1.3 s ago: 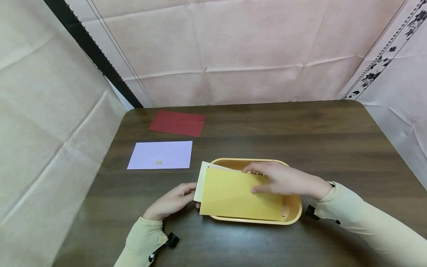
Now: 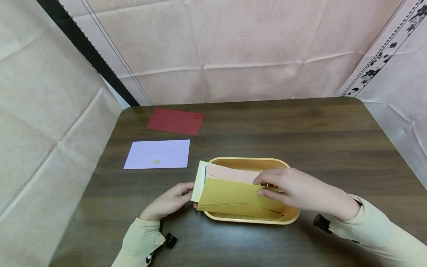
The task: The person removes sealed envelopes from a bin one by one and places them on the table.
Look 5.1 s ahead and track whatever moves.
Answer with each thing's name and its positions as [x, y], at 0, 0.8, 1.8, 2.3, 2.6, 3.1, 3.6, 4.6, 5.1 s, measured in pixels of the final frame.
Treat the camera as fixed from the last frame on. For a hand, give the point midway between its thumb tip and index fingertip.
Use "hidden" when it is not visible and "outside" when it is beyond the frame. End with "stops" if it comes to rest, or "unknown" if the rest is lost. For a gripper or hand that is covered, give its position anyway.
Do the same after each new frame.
yellow envelope: [241, 198] [241, 200] [241, 197] [241, 181] [241, 167] [237, 138] [231, 111] [226, 125] [227, 127]
right hand: [256, 192] [258, 194] [259, 191] [261, 178] [261, 167] [260, 142] [254, 119] [239, 128] [239, 128]

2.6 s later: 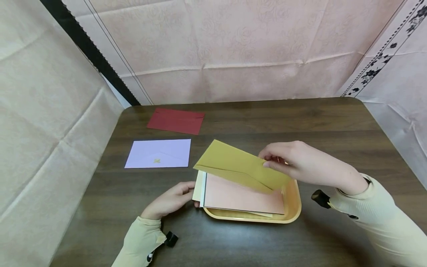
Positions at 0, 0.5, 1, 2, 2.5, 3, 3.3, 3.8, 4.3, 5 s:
yellow envelope: [242, 166] [239, 137] [232, 111] [227, 124] [228, 126] [229, 132] [228, 134] stops
right hand: [262, 165] [261, 141] [255, 119] [240, 127] [240, 127] [241, 132] [240, 138] [239, 142] stops

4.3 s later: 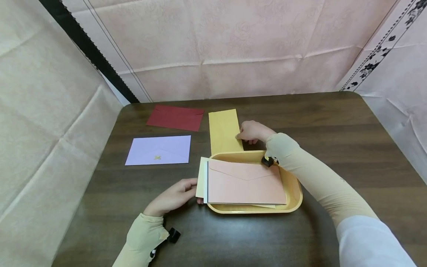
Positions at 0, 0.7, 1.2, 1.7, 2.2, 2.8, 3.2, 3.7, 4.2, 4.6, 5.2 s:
pink envelope: [245, 182] [245, 182] [245, 182] [245, 182] [245, 182] [245, 182] [245, 182] [245, 182] [245, 182] [251, 188] [252, 192]
right hand: [238, 137] [237, 137] [238, 138] [237, 137] [237, 138] [252, 143] [249, 152] [247, 153] [245, 173] [243, 177] [244, 180]

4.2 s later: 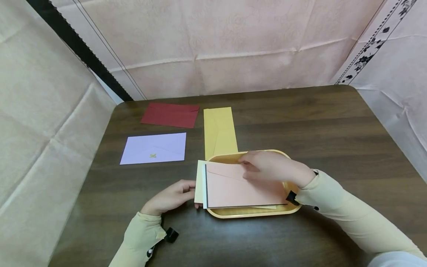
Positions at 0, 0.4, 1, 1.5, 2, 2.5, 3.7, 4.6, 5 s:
pink envelope: [246, 185] [245, 185] [245, 189] [245, 191] [243, 189] [238, 190] [244, 194] [248, 194] [249, 196]
right hand: [240, 169] [239, 174] [239, 177] [240, 179] [242, 179] [240, 183] [251, 192] [258, 196] [259, 197]

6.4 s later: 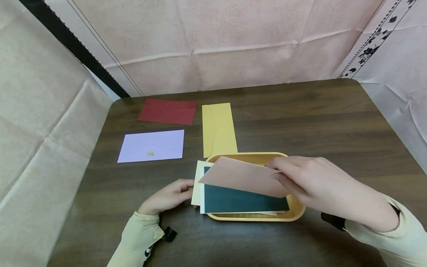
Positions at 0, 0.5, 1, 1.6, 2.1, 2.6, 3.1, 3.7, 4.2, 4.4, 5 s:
pink envelope: [248, 177] [259, 147] [267, 127] [272, 109] [276, 102] [273, 104] [265, 113] [263, 118] [262, 119] [261, 120] [260, 125]
right hand: [271, 177] [281, 153] [286, 134] [289, 117] [291, 108] [286, 108] [277, 114] [274, 117] [274, 118] [273, 118] [271, 120]

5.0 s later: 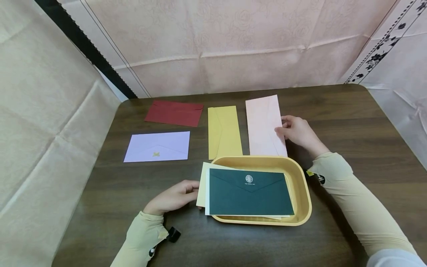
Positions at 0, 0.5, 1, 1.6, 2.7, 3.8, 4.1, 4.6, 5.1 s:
right hand: [277, 124] [276, 126] [276, 127] [274, 126] [275, 126] [275, 127] [277, 130] [282, 136] [273, 147]

